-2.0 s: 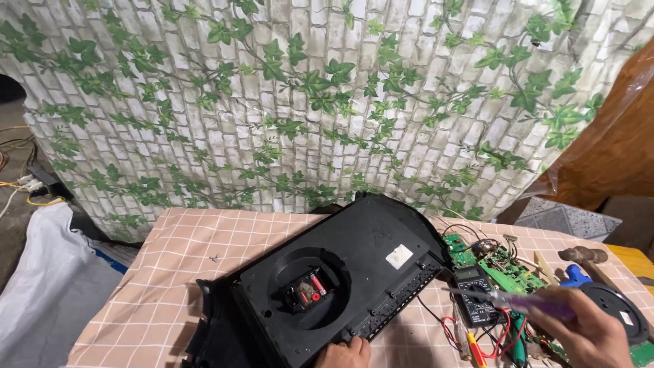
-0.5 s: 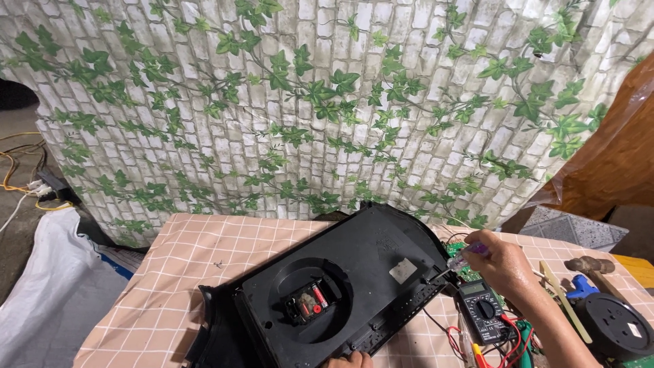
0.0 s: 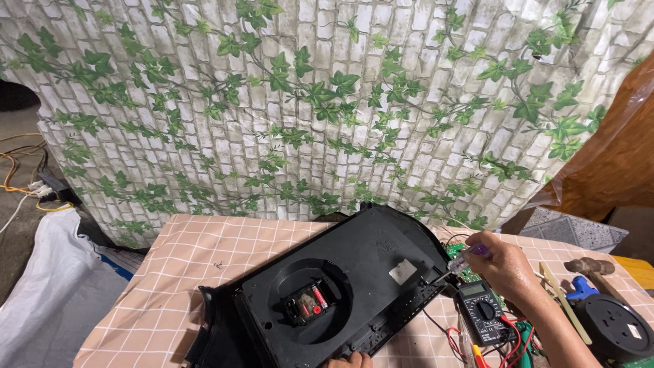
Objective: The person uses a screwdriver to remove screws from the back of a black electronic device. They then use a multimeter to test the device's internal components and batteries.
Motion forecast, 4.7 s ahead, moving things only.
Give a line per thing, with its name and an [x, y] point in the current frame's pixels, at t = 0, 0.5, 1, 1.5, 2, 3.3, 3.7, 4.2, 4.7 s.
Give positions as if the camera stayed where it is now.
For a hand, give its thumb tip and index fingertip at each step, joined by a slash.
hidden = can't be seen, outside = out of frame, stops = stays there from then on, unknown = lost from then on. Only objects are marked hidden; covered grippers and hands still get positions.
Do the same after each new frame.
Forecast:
right hand: [464, 255]/[467, 249] [467, 254]/[470, 247] [465, 260]/[466, 252] [464, 270]/[462, 256] [467, 263]/[468, 252] stops

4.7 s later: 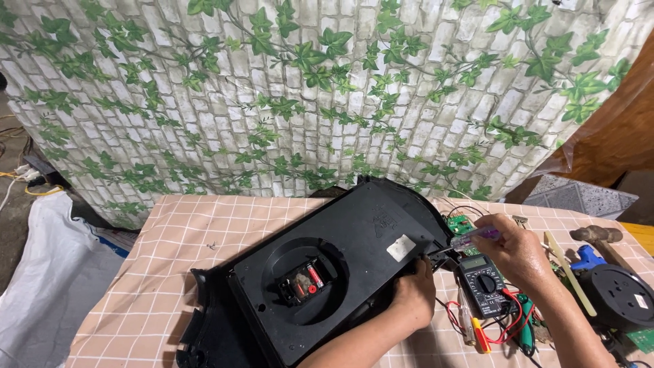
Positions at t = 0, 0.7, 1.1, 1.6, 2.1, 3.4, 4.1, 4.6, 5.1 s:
screwdriver with clear purple handle: [460, 243] [503, 254] [514, 274] [472, 242] [461, 240] [444, 236] [454, 235] stops
left hand: [420, 308]/[425, 258] [425, 293]/[428, 261] [417, 300]/[426, 253] [427, 298]/[423, 260] stops
right hand: [473, 240]/[475, 230] [524, 242]/[527, 234] [539, 266]/[544, 259] [484, 239]/[485, 230] [471, 234]/[475, 226] [444, 221]/[466, 226] [453, 214]/[472, 227] [450, 214]/[467, 226] [451, 215]/[466, 228]

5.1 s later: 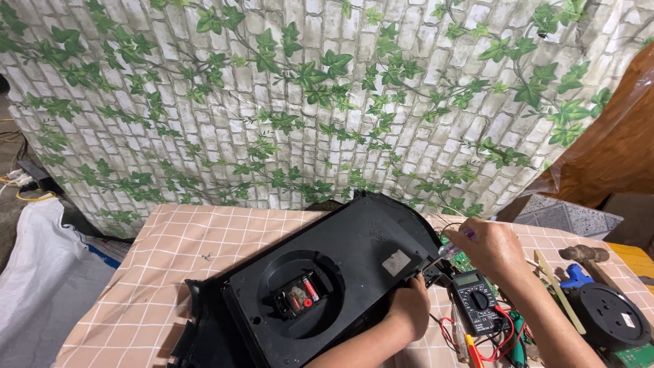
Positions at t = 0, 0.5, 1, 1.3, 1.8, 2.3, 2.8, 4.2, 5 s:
left hand: [419, 312]/[420, 276] [420, 309]/[421, 275] [421, 316]/[417, 312] [448, 263]/[438, 251] [450, 252]/[447, 245] [458, 252]/[446, 241] [455, 250]/[453, 240] [454, 254]/[454, 239] [455, 254]/[448, 244]
right hand: [447, 231]/[461, 244] [447, 230]/[461, 239] [442, 235]/[461, 245] [435, 229]/[453, 234] [447, 235]/[447, 214] [451, 228]/[455, 224] [452, 239]/[454, 216] [451, 233]/[469, 232] [450, 230]/[459, 227]

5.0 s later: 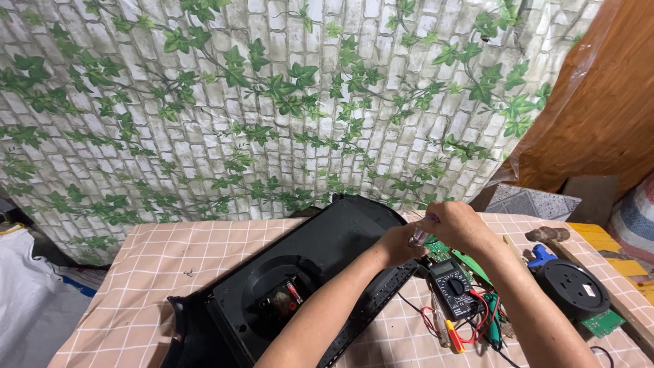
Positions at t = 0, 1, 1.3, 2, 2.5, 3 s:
left hand: [426, 247]/[420, 239] [426, 233]/[426, 237] [427, 247]/[423, 243] [425, 245]/[423, 241] [426, 249]/[423, 238] [427, 251]/[424, 243]

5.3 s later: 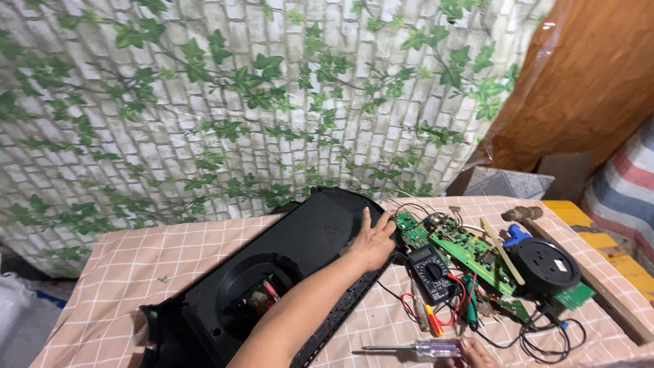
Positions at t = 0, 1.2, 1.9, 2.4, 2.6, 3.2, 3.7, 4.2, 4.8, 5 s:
screwdriver with clear purple handle: [419, 350] [402, 352] stops
left hand: [378, 251]/[383, 252] [398, 358]/[390, 342] [398, 344]/[390, 340] [394, 354]/[390, 349] [395, 354]/[390, 348] [391, 348]/[388, 343] [395, 344]/[388, 337] [391, 338]/[388, 331] [388, 348]/[387, 339] [397, 344]/[395, 331]
right hand: [462, 341]/[454, 340] [407, 264]/[406, 263] [404, 262]/[401, 264] [395, 261]/[396, 263] [396, 262]/[396, 263] [388, 259]/[393, 259] [405, 265]/[399, 264] [404, 262]/[394, 260] [399, 258]/[398, 263] [405, 264]/[400, 261]

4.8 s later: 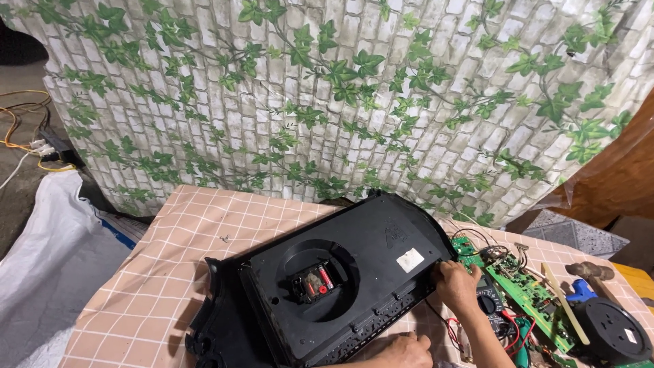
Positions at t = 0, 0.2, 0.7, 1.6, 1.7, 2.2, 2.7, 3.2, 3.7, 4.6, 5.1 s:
large black electronic device: [335, 276] [335, 276] [338, 278] [340, 289] [336, 286] [327, 285] [327, 287] [327, 285] [326, 286] [328, 287] [334, 283]
left hand: [416, 364]/[416, 355] [431, 363]/[429, 349] [411, 319]/[412, 305] [415, 333]/[416, 330] [416, 331]/[413, 328] [403, 338]/[405, 330] [412, 330]/[412, 315] [413, 332]/[414, 318] [412, 331]/[414, 316] [428, 359]/[421, 348] [230, 225]/[234, 233]
right hand: [446, 278]/[444, 283] [452, 286]/[447, 282] [459, 272]/[458, 264] [465, 317]/[467, 313] [466, 318]/[470, 324] [446, 297]/[442, 288] [437, 296]/[440, 300] [434, 296]/[441, 298] [434, 292]/[439, 301] [438, 293]/[439, 293] [435, 295]/[442, 294]

